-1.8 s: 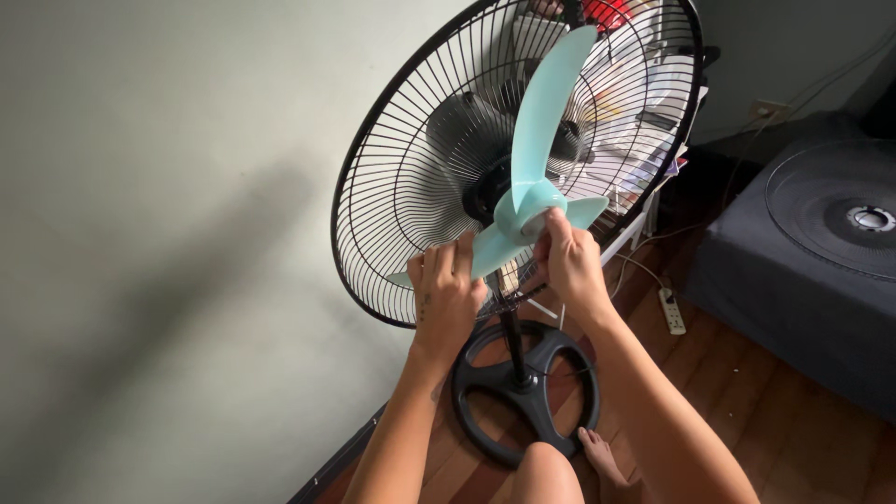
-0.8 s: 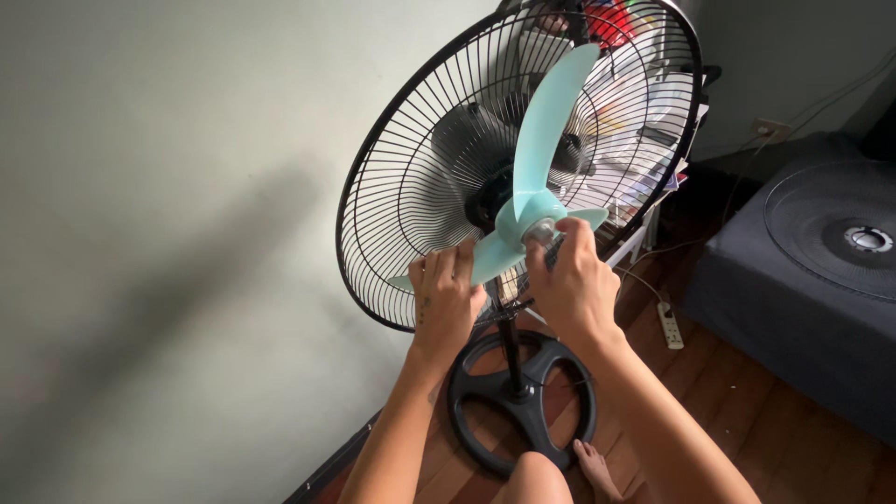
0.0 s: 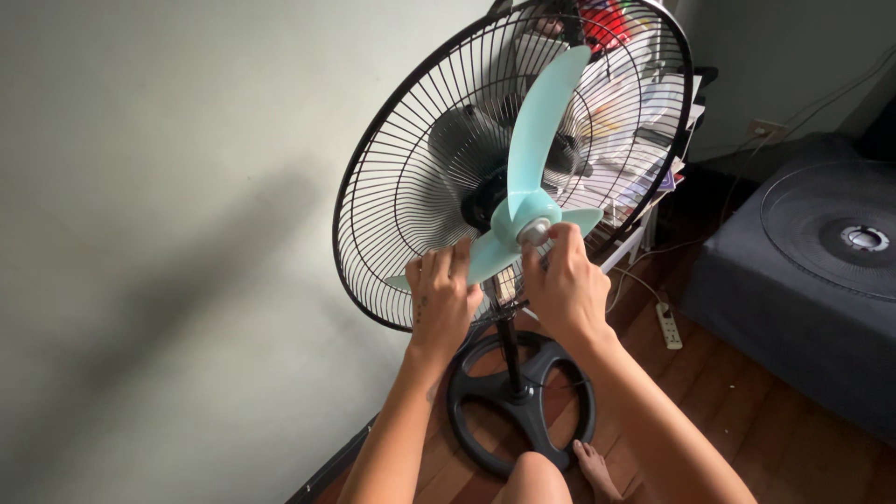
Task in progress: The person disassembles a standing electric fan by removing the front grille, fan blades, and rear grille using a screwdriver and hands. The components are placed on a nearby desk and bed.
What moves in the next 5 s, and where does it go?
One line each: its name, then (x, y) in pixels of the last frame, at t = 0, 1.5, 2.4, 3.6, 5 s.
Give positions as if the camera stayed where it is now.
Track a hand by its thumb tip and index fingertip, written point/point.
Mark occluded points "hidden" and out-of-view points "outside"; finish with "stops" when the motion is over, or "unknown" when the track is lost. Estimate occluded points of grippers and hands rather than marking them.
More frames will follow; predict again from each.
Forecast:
small grey blade cap: (536, 231) (484, 297) outside hidden hidden
left hand: (475, 287)/(464, 239) (486, 340)/(456, 292) outside (436, 289)/(422, 262) (505, 179)/(524, 156)
right hand: (529, 246)/(555, 242) (498, 314)/(486, 300) outside (508, 255)/(540, 212) (503, 230)/(553, 176)

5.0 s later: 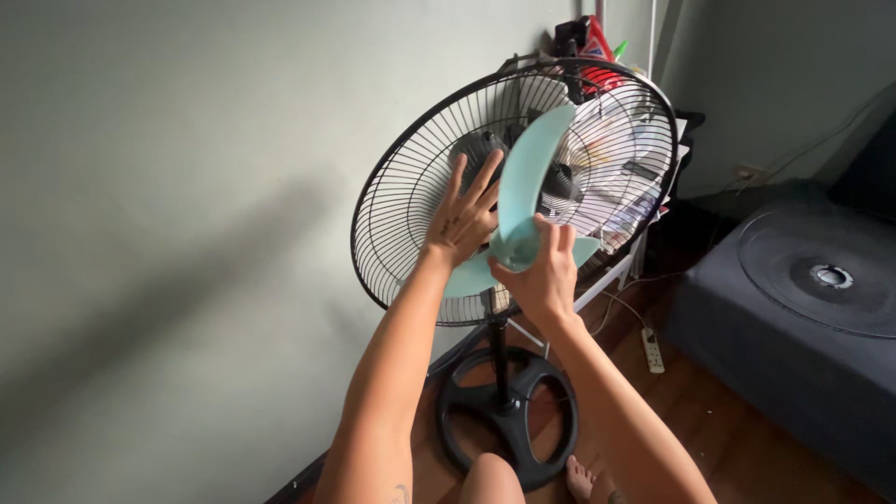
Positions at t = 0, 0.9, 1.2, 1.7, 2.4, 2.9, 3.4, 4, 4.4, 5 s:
teal three-blade fan propeller: (518, 245) (579, 325) (565, 317) (282, 452) outside hidden outside hidden hidden hidden
left hand: (500, 217)/(518, 197) (500, 234)/(526, 184) (492, 251)/(495, 189) outside/(239, 499) outside unknown
right hand: (493, 264)/(542, 218) (554, 338)/(602, 290) (533, 337)/(589, 288) (282, 478)/(296, 375) outside outside outside outside (362, 501)/(370, 454) (543, 331)/(582, 289)

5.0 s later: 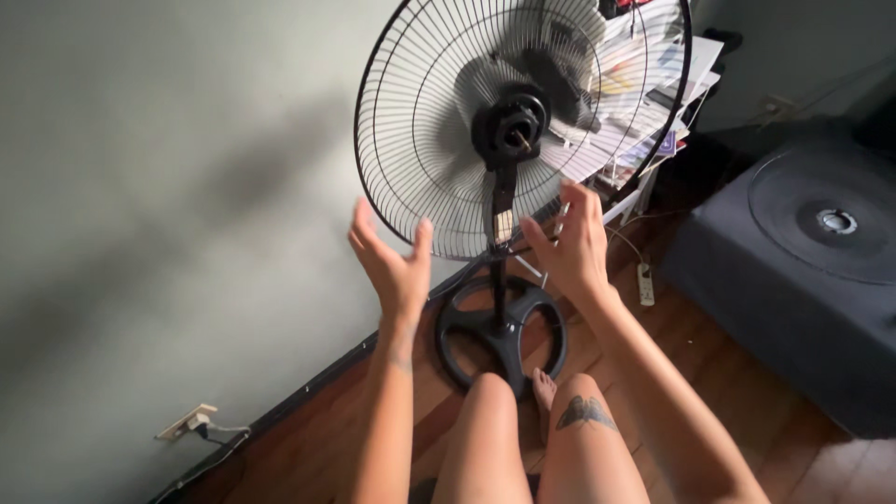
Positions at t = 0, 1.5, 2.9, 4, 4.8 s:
left hand: (423, 223)/(364, 199) (379, 194)/(377, 177) (384, 185)/(383, 172) (383, 180)/(381, 163) (380, 183)/(376, 168)
right hand: (524, 224)/(565, 184) (502, 134)/(544, 123) (505, 146)/(548, 122) (523, 160)/(516, 118) (517, 115)/(538, 131)

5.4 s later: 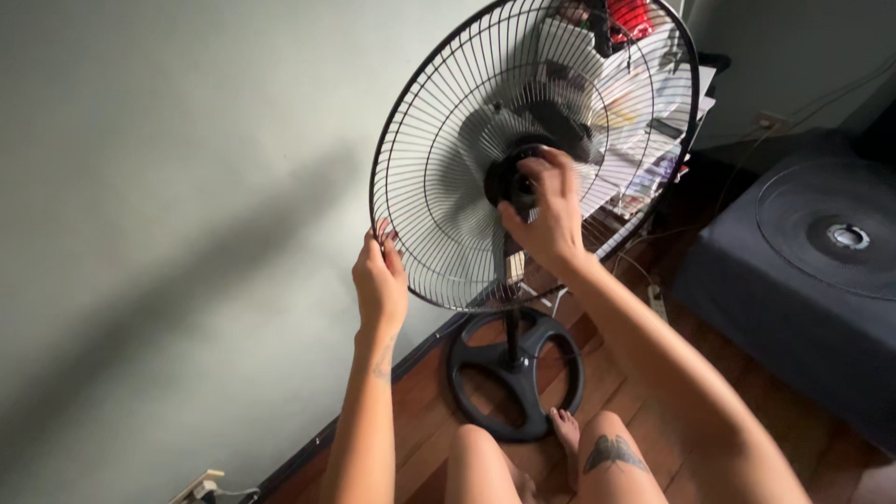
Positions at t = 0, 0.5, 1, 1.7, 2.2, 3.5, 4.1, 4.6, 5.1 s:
right hand: (510, 201)/(530, 163) (506, 193)/(517, 154) (531, 151)/(559, 162) (495, 217)/(512, 190) (530, 158)/(535, 166) (481, 221)/(499, 197) (536, 151)/(535, 171) (510, 212)/(502, 189) (542, 158)/(538, 182)

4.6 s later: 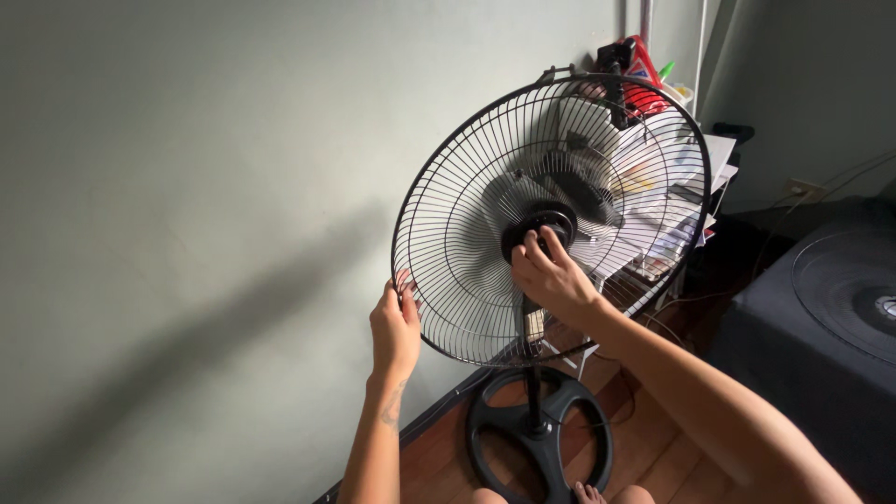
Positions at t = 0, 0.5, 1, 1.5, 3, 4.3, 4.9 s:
black plastic lock ring: (542, 241) (542, 244) (541, 242) (540, 243) (499, 326) outside hidden
left hand: (407, 289)/(407, 271) (406, 289)/(404, 276) (406, 290)/(406, 274) (409, 288)/(408, 274) (501, 394)/(425, 327) outside outside
right hand: (527, 271)/(519, 251) (557, 223)/(555, 245) (537, 263)/(523, 241) (557, 222)/(555, 244) (531, 306)/(478, 327) outside outside

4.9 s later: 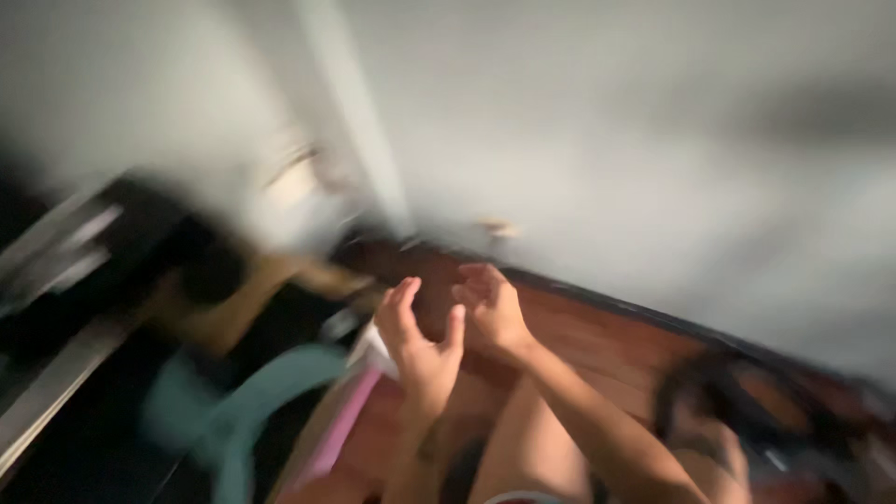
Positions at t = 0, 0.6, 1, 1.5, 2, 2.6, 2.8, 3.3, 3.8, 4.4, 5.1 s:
left hand: (459, 308)/(415, 281) (876, 318)/(865, 269) outside outside outside outside outside outside outside unknown
right hand: (462, 288)/(467, 271) outside outside outside outside outside outside unknown

